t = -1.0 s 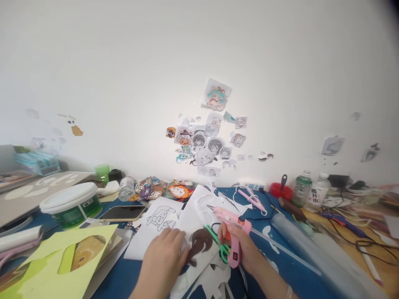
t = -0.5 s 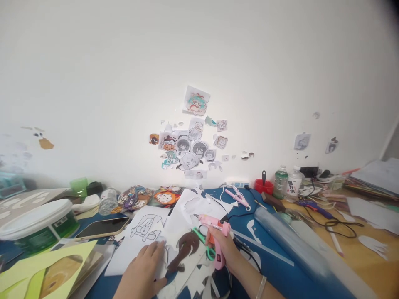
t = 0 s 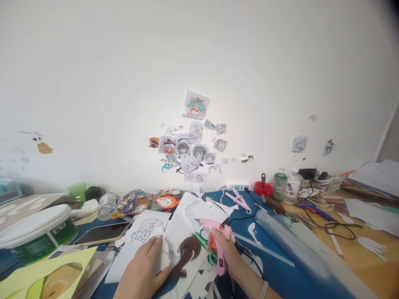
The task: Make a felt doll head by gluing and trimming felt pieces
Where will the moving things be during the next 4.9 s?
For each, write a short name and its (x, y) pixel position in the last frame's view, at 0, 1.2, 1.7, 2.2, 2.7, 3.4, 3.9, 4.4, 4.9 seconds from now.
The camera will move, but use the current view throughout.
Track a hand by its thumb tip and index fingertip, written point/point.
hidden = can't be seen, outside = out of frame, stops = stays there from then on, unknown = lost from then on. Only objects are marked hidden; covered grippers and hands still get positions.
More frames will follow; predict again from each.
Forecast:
pink hot glue gun: (218, 230) (200, 248) (198, 242) (198, 243) (197, 242) (209, 244) (211, 239) stops
white felt head cutout: (163, 257) (167, 250) (169, 246) (166, 247) (167, 247) (160, 251) (162, 261) stops
long translucent glue stick: (262, 247) (246, 257) (236, 247) (233, 245) (240, 247) (261, 279) (260, 276) stops
left hand: (166, 263)/(162, 238) (164, 239)/(179, 229) (164, 237)/(180, 230) (159, 237)/(178, 228) (161, 236)/(176, 229) (166, 262)/(168, 237) (163, 282)/(168, 253) (160, 289)/(166, 250) (158, 291)/(166, 258)
right hand: (212, 227)/(209, 245) (191, 251)/(200, 279) (202, 237)/(193, 271) (204, 233)/(191, 271) (199, 239)/(197, 272) (199, 248)/(198, 256) (204, 239)/(199, 254) (206, 237)/(200, 253) (202, 237)/(199, 252)

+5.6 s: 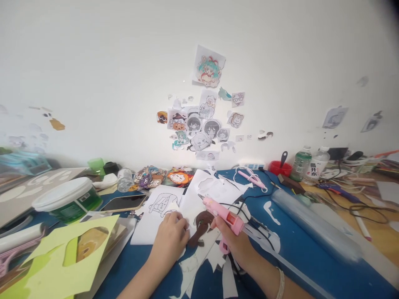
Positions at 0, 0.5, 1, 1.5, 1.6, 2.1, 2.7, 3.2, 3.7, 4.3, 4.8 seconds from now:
pink hot glue gun: (224, 216) (225, 216) (223, 216) (209, 229) (210, 223) (178, 215) (182, 229) (185, 230) (185, 230) (183, 232) (182, 237)
white felt head cutout: (185, 236) (182, 239) (157, 241) stops
long translucent glue stick: (284, 262) (285, 263) (282, 261) (262, 238) (265, 244) (225, 210) (210, 229) hidden hidden hidden hidden
left hand: (186, 227)/(188, 231) (184, 216)/(185, 222) (176, 209)/(174, 202) (219, 254)/(227, 252) (216, 250)/(224, 251) (190, 216)/(195, 225) (198, 232)/(201, 235) (202, 233)/(203, 239) (204, 233)/(205, 237) (204, 241)/(203, 242) (196, 242)/(202, 224)
right hand: (216, 215)/(215, 228) (217, 216)/(216, 228) (215, 216)/(214, 228) (217, 230)/(198, 234) (215, 232)/(197, 235) (224, 205)/(227, 230) (213, 228)/(206, 226) (211, 227)/(207, 233) (210, 228)/(207, 234) (211, 235)/(209, 238) (218, 228)/(217, 235)

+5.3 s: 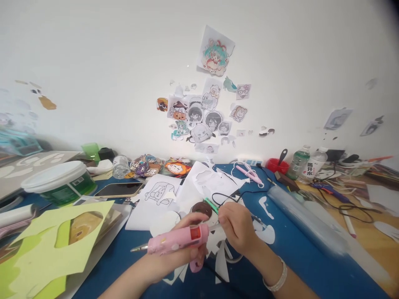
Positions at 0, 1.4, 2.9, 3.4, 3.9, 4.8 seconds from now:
pink hot glue gun: hidden (190, 236) (185, 244) (185, 234) (191, 230) (224, 198)
white felt head cutout: (164, 224) (164, 224) (164, 224) (164, 224) (164, 224) (176, 225)
long translucent glue stick: hidden hidden hidden hidden (233, 222) (262, 206)
right hand: (221, 214)/(220, 227) (217, 207)/(222, 228) (211, 218)/(221, 234) (221, 229)/(217, 235) (198, 227)/(184, 226) (223, 193)/(214, 206)

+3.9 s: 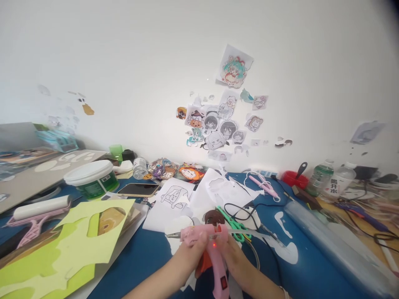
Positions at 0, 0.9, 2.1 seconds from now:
pink hot glue gun: (207, 236) (240, 207) (236, 218)
white felt head cutout: (178, 230) (189, 230) (199, 223)
long translucent glue stick: (251, 233) (282, 221) (292, 224)
left hand: (210, 230)/(213, 260) (185, 247)/(189, 218) (190, 206)/(208, 203)
right hand: (215, 234)/(199, 231) (240, 202)/(230, 214) (229, 217)/(231, 234)

